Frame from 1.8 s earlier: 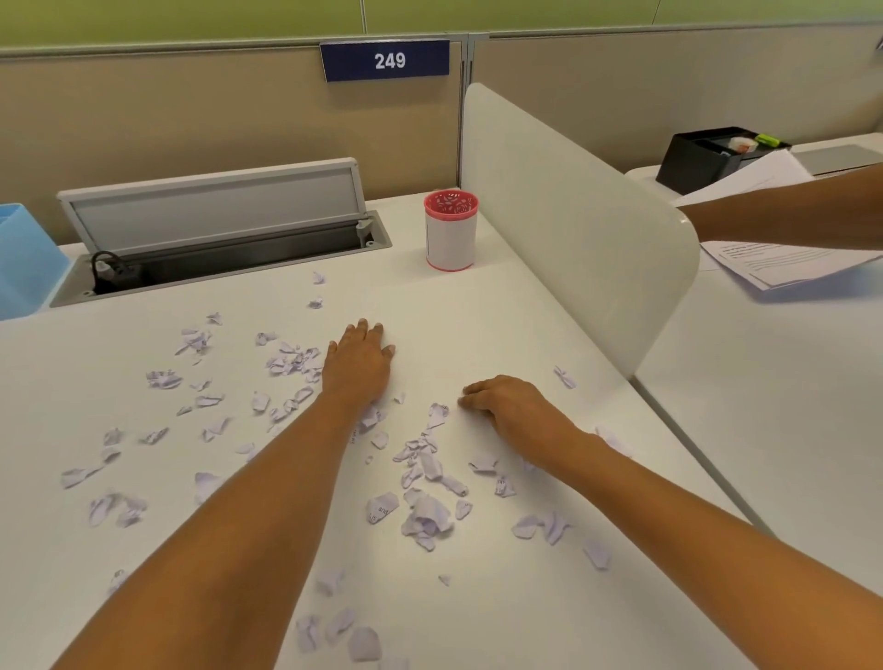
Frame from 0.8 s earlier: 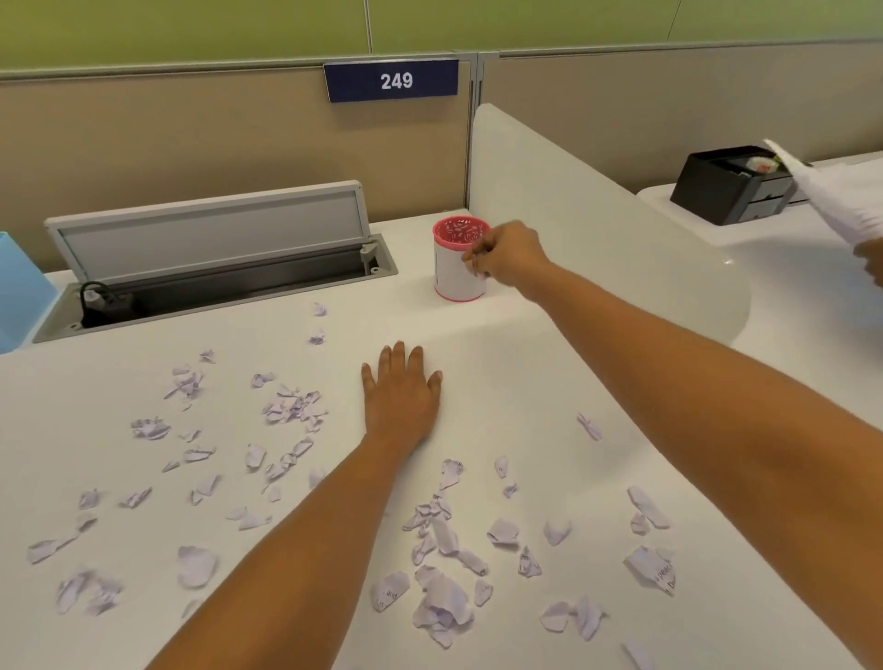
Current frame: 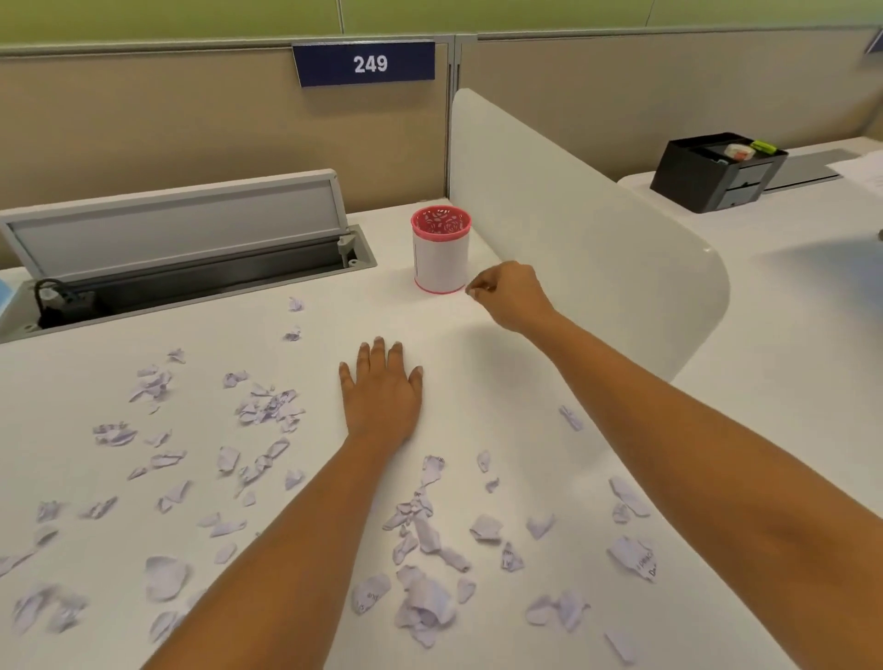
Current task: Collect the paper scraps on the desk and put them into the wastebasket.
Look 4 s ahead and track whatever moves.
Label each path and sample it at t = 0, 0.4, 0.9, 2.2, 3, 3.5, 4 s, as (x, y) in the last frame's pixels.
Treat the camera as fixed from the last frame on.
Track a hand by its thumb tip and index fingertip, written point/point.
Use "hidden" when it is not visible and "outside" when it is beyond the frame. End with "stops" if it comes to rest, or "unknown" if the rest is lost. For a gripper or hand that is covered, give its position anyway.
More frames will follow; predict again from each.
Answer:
crumpled paper scrap: (432, 470) (432, 470) hidden (453, 237) hidden hidden hidden
left hand: (414, 365)/(392, 337) (417, 389)/(400, 362) (396, 396)/(398, 365) (414, 354)/(405, 329) (415, 354)/(404, 331) (325, 313)/(318, 294) (238, 363)/(254, 350)
right hand: (477, 287)/(471, 289) (529, 427)/(535, 401) (466, 494)/(406, 458) (451, 235)/(454, 231) (420, 277)/(414, 270) (420, 336)/(415, 321) (422, 335)/(416, 322)

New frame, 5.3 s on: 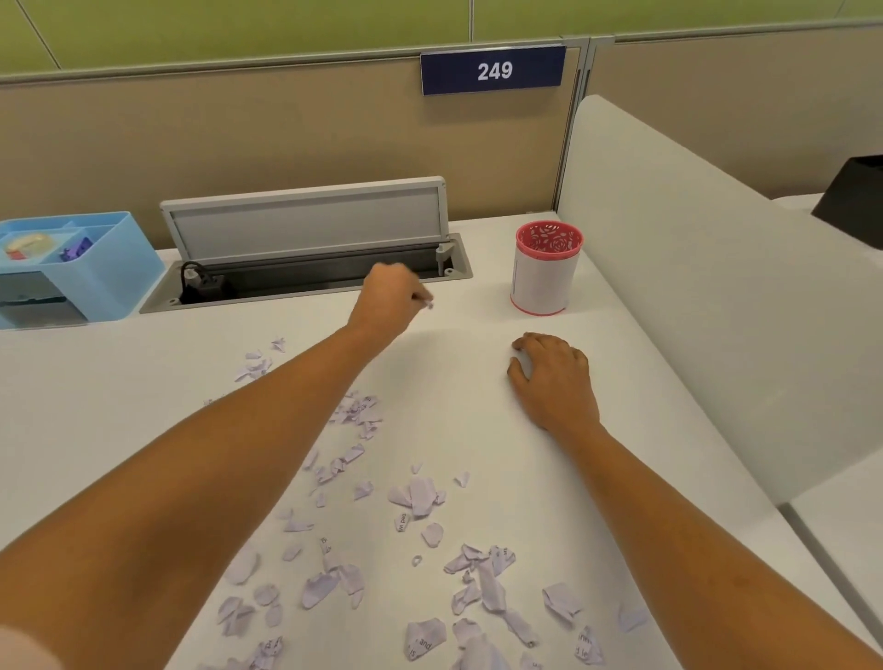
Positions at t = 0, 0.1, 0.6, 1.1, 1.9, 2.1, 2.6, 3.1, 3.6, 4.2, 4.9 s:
tiny crumpled paper scrap: (428, 303) (464, 263) hidden hidden hidden hidden hidden hidden hidden hidden hidden
bunch of lavender paper scraps: (359, 410) (359, 410) (359, 410) (359, 410) (390, 374) (440, 326) (548, 233) hidden hidden hidden hidden
bunch of torn paper scraps: (254, 367) (254, 367) (254, 367) (254, 367) (254, 367) (254, 367) (254, 367) (254, 367) (264, 369) (275, 371) (484, 240)
left hand: (427, 293)/(426, 287) (462, 257)/(462, 252) (547, 228)/(555, 205) (429, 335)/(433, 326) (390, 365)/(393, 351) (452, 309)/(450, 302) (545, 226)/(550, 218) (527, 248)/(538, 242) (316, 349)/(301, 327) (261, 375)/(268, 387) (484, 241)/(474, 241)

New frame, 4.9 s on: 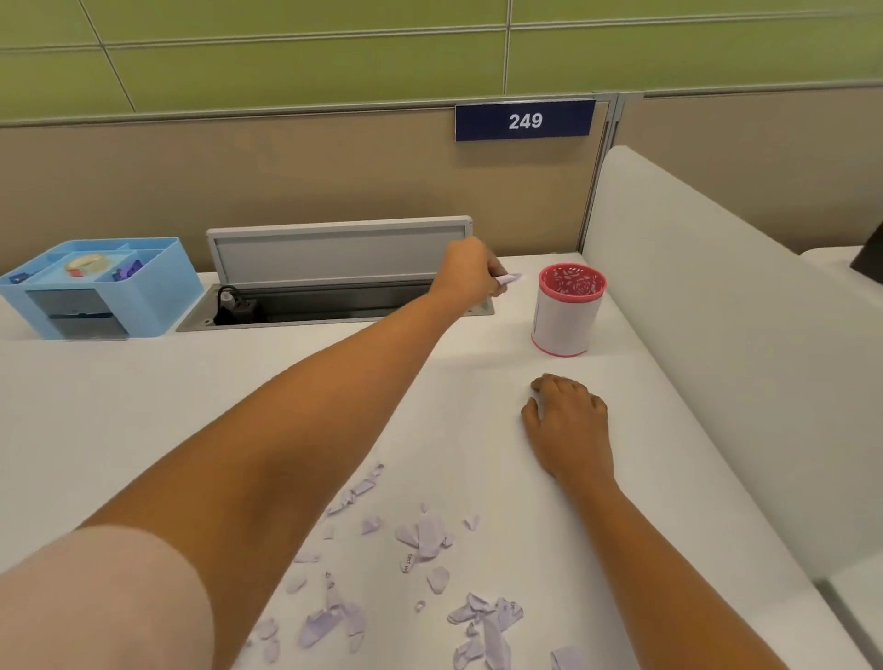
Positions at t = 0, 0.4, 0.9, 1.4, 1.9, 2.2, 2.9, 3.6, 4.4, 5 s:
bunch of torn paper scraps: (508, 279) (577, 259) hidden hidden hidden hidden hidden hidden hidden hidden
left hand: (508, 281)/(498, 280) (560, 261)/(556, 253) (557, 264)/(579, 242) (438, 368)/(439, 350) (312, 416)/(265, 386) (321, 408)/(315, 383) (298, 415)/(311, 412) (577, 257)/(584, 255) (596, 257)/(598, 247) (378, 443)/(384, 432)
right hand: (536, 402)/(537, 389) (538, 401)/(537, 388) (538, 400)/(536, 385) (541, 407)/(543, 390) (541, 416)/(543, 401) (540, 415)/(542, 399) (540, 415)/(544, 402) (541, 418)/(542, 411) (541, 413)/(541, 409) (541, 413)/(544, 402)

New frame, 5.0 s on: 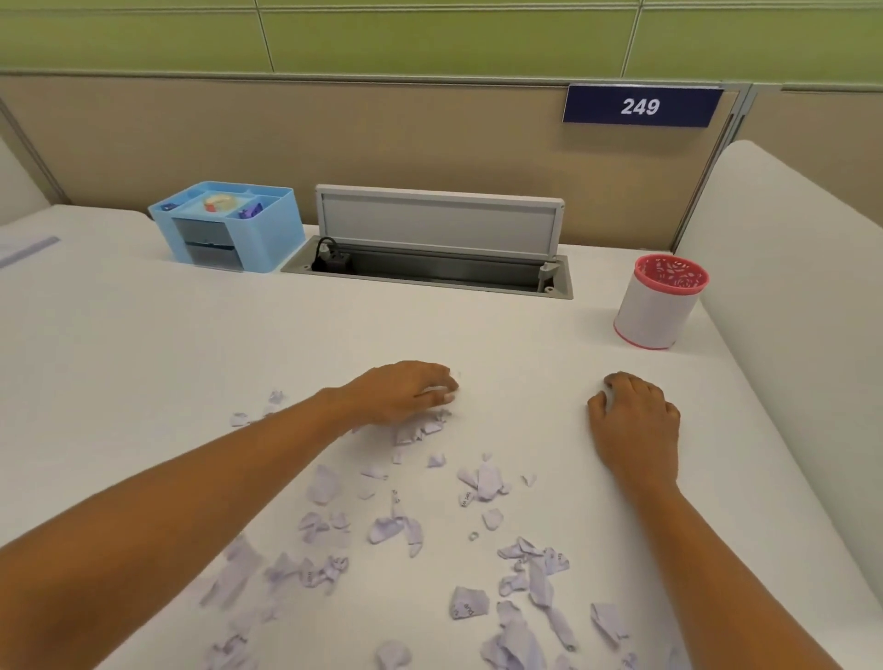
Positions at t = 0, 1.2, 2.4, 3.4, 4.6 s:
bunch of small paper scraps: (424, 428) hidden (669, 258) hidden hidden
bunch of flat paper scraps: (486, 481) (486, 481) (486, 481) (460, 492) (678, 265)
small lavender paper scrap: hidden hidden hidden (438, 461) (550, 345)
left hand: (449, 394)/(453, 387) (426, 419)/(448, 412) (675, 248)/(674, 239) (415, 467)/(436, 439) (552, 340)/(555, 332)
right hand: (609, 398)/(612, 390) (608, 396)/(613, 389) (610, 399)/(604, 404) (479, 487)/(462, 467) (677, 262)/(685, 262)

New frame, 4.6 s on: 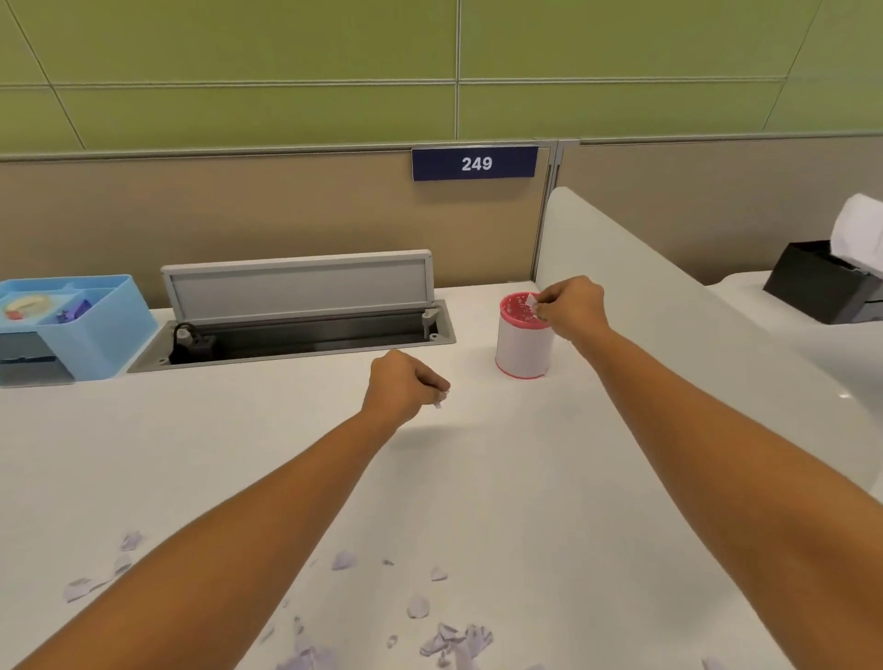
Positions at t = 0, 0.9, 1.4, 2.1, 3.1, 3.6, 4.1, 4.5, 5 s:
small folded paper scrap: (344, 560) (344, 560) (344, 560) hidden (385, 518) (515, 307) hidden hidden hidden
pinch of paper scraps: hidden hidden hidden hidden (320, 483) (430, 380) (503, 298) hidden hidden
left hand: (439, 394)/(441, 385) (520, 283)/(515, 282) (334, 419)/(333, 414) (245, 539)/(266, 504) (322, 478)/(326, 458) (431, 375)/(428, 369) (503, 297)/(499, 290) (519, 296)/(526, 287) (366, 373)/(367, 368)
right hand: (531, 301)/(538, 299) (567, 276)/(555, 277) (409, 457)/(407, 441) (273, 620)/(274, 546) (386, 521)/(383, 516) (514, 305)/(523, 300) (555, 274)/(548, 272) (571, 285)/(561, 285) (458, 394)/(449, 379)

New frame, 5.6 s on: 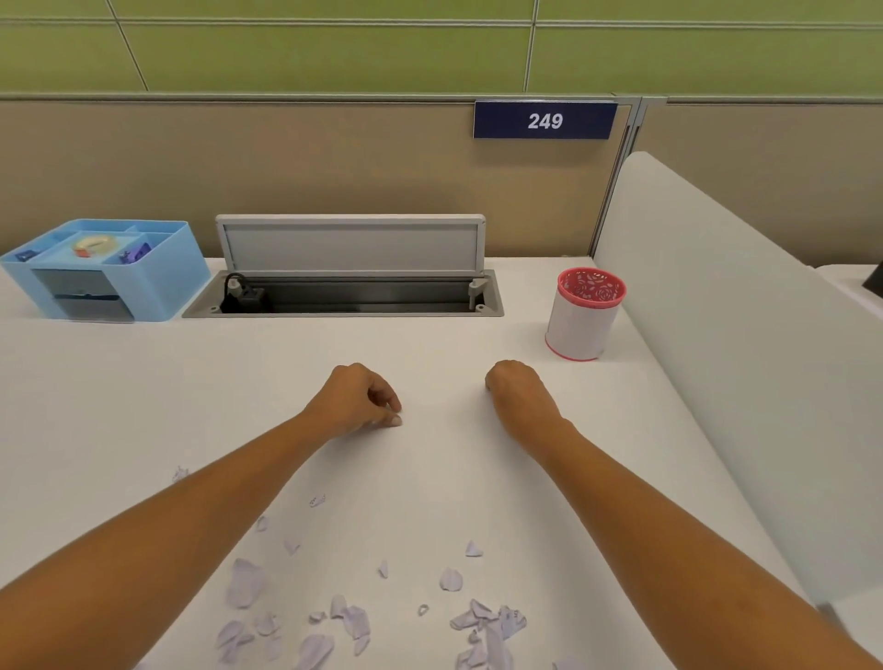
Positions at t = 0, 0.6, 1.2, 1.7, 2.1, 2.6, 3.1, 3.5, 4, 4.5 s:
bunch of crumpled paper scraps: hidden hidden hidden hidden outside outside (240, 665) (270, 617) (348, 500) (485, 358)
bunch of folded paper scraps: (348, 622) (348, 622) (348, 622) (348, 622) (348, 622) (348, 622) (386, 578) (414, 545) (449, 506) (595, 274)
left hand: (400, 418)/(396, 407) (391, 406)/(390, 412) (521, 274)/(522, 279) (498, 336)/(493, 335) (301, 454)/(306, 452) (342, 547)/(341, 490) outside/(301, 598) (252, 650)/(252, 652) (352, 495)/(360, 478) (492, 351)/(492, 341)
right hand: (506, 387)/(503, 395) (503, 387)/(498, 392) (611, 267)/(597, 258) (569, 332)/(550, 326) (437, 466)/(434, 468) (377, 597)/(412, 522) outside/(287, 629) (378, 642)/(365, 640) (446, 518)/(434, 509) (601, 271)/(599, 266)

